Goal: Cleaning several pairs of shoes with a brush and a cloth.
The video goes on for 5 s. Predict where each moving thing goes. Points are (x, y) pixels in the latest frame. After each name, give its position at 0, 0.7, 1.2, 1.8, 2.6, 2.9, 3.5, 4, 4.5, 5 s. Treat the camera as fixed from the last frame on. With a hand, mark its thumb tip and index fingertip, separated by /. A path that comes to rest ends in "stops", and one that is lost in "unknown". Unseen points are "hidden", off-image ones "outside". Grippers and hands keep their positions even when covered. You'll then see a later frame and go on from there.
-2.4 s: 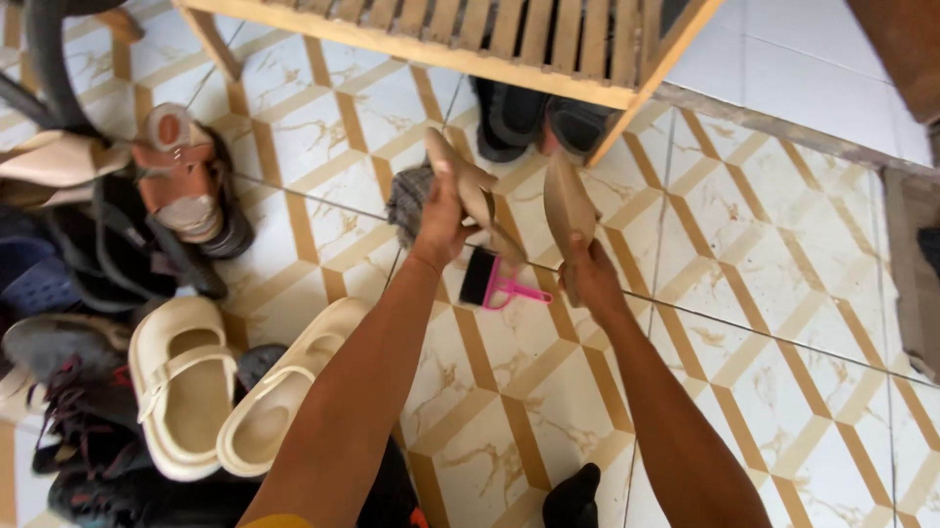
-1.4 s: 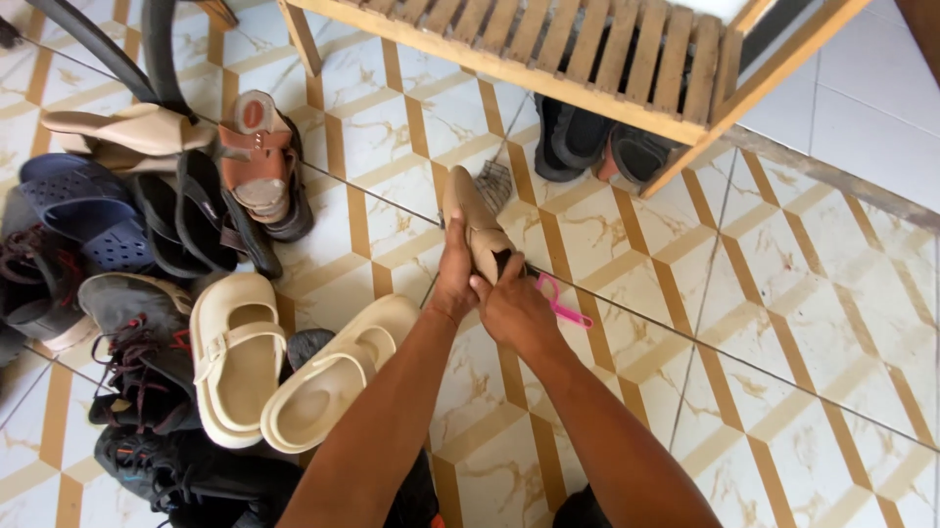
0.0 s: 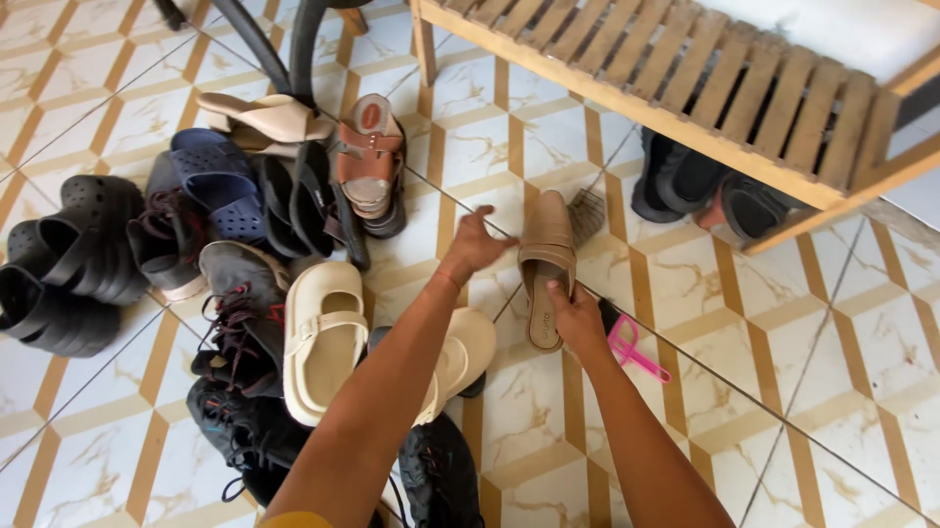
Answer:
beige pointed mule: hidden (480, 213) (466, 230) hidden hidden hidden hidden hidden hidden hidden
beige pointed mule: (548, 267) (497, 218) (482, 223) (522, 212) (647, 180) (651, 176) (682, 184) (723, 196) (734, 202) hidden
left hand: (517, 240)/(485, 206) (465, 165)/(461, 181) (464, 175)/(492, 200) (499, 164)/(529, 182) (647, 142)/(648, 136) (655, 138)/(657, 141) (662, 175)/(674, 141) (708, 184)/(696, 153) (720, 183)/(701, 153) (712, 178)/(685, 152)
right hand: (550, 282)/(551, 283) (491, 234)/(471, 232) (508, 205)/(513, 210) (550, 218)/(560, 194) (647, 180)/(650, 174) (661, 172)/(666, 168) (706, 170)/(709, 163) (750, 198)/(747, 182) (753, 203)/(740, 202) (742, 190)/(736, 187)

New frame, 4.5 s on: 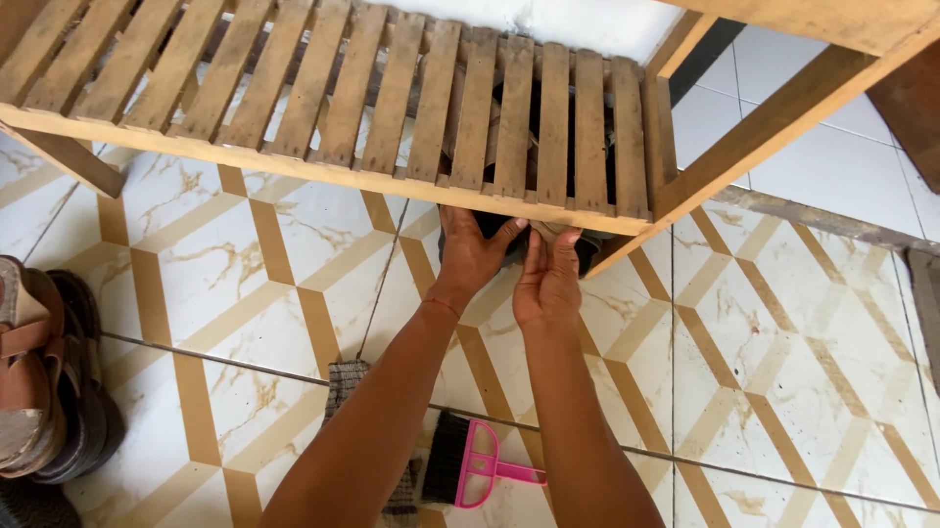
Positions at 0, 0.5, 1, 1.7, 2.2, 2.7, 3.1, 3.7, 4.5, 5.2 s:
beige pointed mule: (552, 230) hidden hidden (535, 210) stops
left hand: (524, 220)/(488, 184) (516, 207)/(476, 178) (491, 198)/(486, 183) (501, 196)/(492, 166) (453, 156)/(485, 149) (468, 144)/(481, 119) (451, 132)/(468, 112) (448, 196)/(447, 164) (483, 159)/(472, 127) (490, 250)/(430, 215)
right hand: (572, 232)/(559, 226) (553, 220)/(547, 211) (588, 240)/(585, 234) (535, 135)/(574, 129) (477, 150)/(503, 93) (481, 149)/(507, 92) (476, 153)/(503, 95) (476, 153)/(505, 98) (494, 118)/(520, 78) (534, 210)/(538, 208)

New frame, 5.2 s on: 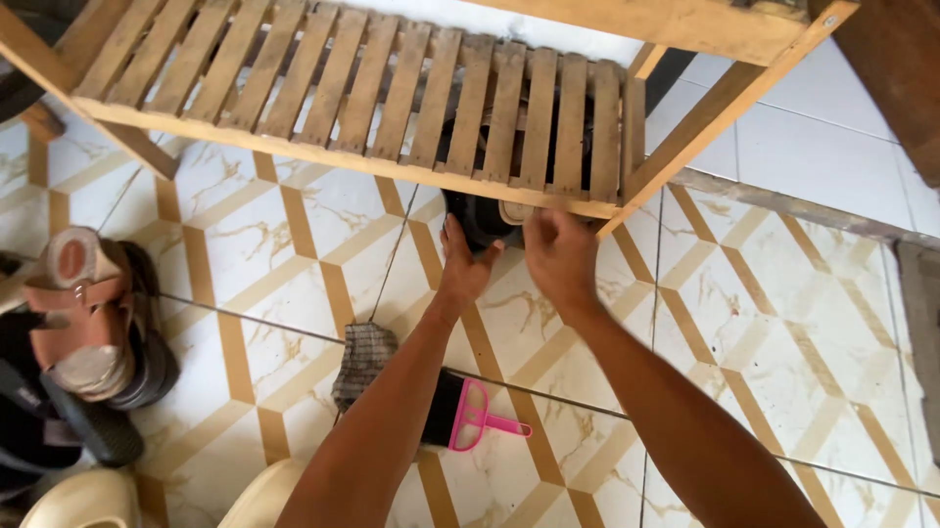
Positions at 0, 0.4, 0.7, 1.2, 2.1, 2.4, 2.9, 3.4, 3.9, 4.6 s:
beige pointed mule: (514, 211) (531, 226) stops
brown leather strap sandal: (79, 311) (79, 311) (79, 311) (79, 311) (118, 312) (122, 324) (193, 361) (427, 336) (363, 445) (473, 437)
brown leather strap sandal: (109, 356) (109, 356) (109, 356) hidden hidden (172, 334) (160, 387) (223, 396) (295, 413) (359, 418)
left hand: (501, 242)/(451, 212) (509, 223)/(511, 223) (493, 237)/(489, 220) (391, 331)/(364, 303) (150, 425)/(97, 410) (113, 444)/(65, 438) outside/(102, 414) outside/(173, 457) (181, 510)/(300, 438) (280, 518)/(337, 435)
right hand: (533, 208)/(536, 207) (522, 229)/(525, 217) (520, 232)/(522, 233) (438, 307)/(439, 270) (111, 377)/(144, 322) (148, 374)/(163, 362) (230, 437)/(211, 422) (434, 309)/(428, 292) (242, 465)/(242, 424) (347, 433)/(338, 446)

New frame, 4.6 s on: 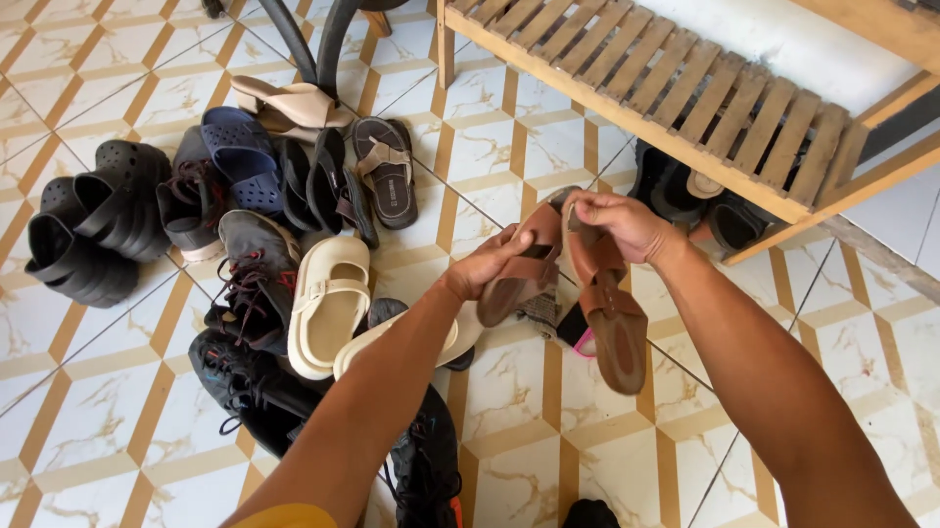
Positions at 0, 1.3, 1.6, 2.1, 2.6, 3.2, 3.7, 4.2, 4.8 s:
brown leather strap sandal: (605, 293) (549, 265) (541, 262) (564, 293) (592, 298) (597, 302) (618, 289) (558, 270) (565, 275)
brown leather strap sandal: (524, 261) (516, 266) (509, 259) (517, 281) (510, 254) (512, 272) (508, 258) (531, 259) (536, 267)
left hand: (525, 229)/(544, 229) (548, 253)/(517, 222) (547, 260)/(490, 223) (515, 235)/(541, 245) (533, 232)/(526, 226) (544, 232)/(554, 252) (524, 226)/(533, 239) (526, 227)/(567, 242) (526, 217)/(565, 229)
right hand: (579, 201)/(565, 212) (562, 235)/(556, 221) (560, 228)/(545, 218) (538, 233)/(540, 262) (538, 267)/(541, 213) (546, 276)/(539, 246) (565, 245)/(558, 222) (542, 192)/(547, 195) (517, 211)/(538, 179)

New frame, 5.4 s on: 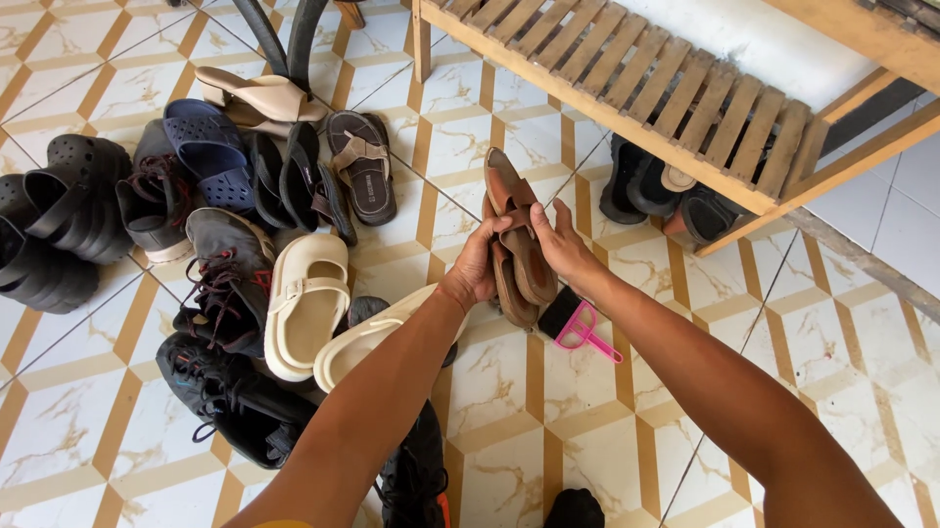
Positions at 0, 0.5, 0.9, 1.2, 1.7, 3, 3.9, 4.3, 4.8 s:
brown leather strap sandal: (530, 249) (540, 243) (552, 220) (570, 209) (581, 187) (602, 175) (607, 143) stops
brown leather strap sandal: (505, 235) (518, 228) (565, 189) (585, 179) (594, 156) hidden hidden hidden hidden
left hand: (506, 217)/(532, 220) (510, 216)/(534, 215) (550, 239)/(546, 235) (563, 222)/(557, 221) (584, 196)/(562, 196) (613, 172)/(609, 165) (582, 94)/(540, 83) (600, 92)/(556, 66) (603, 174)/(568, 136)
right hand: (536, 204)/(554, 199) (542, 222)/(529, 232) (562, 211)/(559, 224) (579, 205)/(576, 217) (594, 205)/(588, 207) (587, 210)/(602, 205) (671, 201)/(651, 211) (687, 181)/(663, 196) (668, 193)/(659, 199)

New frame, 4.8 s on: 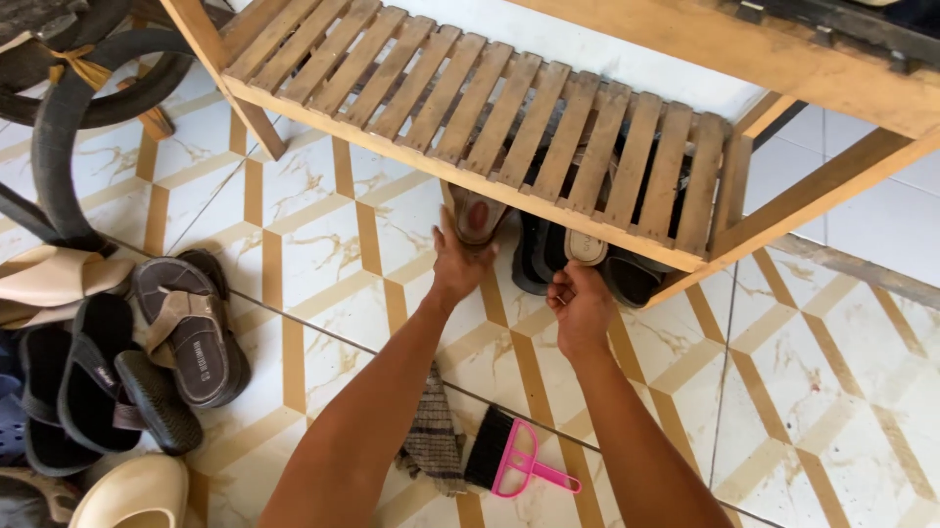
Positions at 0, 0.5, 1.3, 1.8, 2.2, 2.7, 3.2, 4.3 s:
brown leather strap sandal: (476, 216) (480, 223) (493, 206) stops
dark flip-flop with tan straps: (186, 330) (186, 330) (186, 330) (185, 317) (253, 356) (247, 403) (283, 396) (626, 427)
dark flip-flop with tan straps: (223, 323) (223, 323) (207, 307) (197, 297) (281, 343) (310, 342) (390, 357) (651, 438)
left hand: (495, 246)/(439, 206) (477, 263)/(476, 214) (337, 351)/(296, 320) (237, 357)/(197, 357) (267, 393)/(223, 387) (258, 426)/(263, 418) (238, 445)/(301, 407) (630, 435)/(612, 403)
right hand: (578, 262)/(569, 271) (558, 270)/(550, 280) (379, 355)/(379, 353) (235, 344)/(247, 334) (294, 352)/(302, 358) (340, 391)/(351, 369) (414, 358)/(400, 370) (648, 427)/(642, 412)

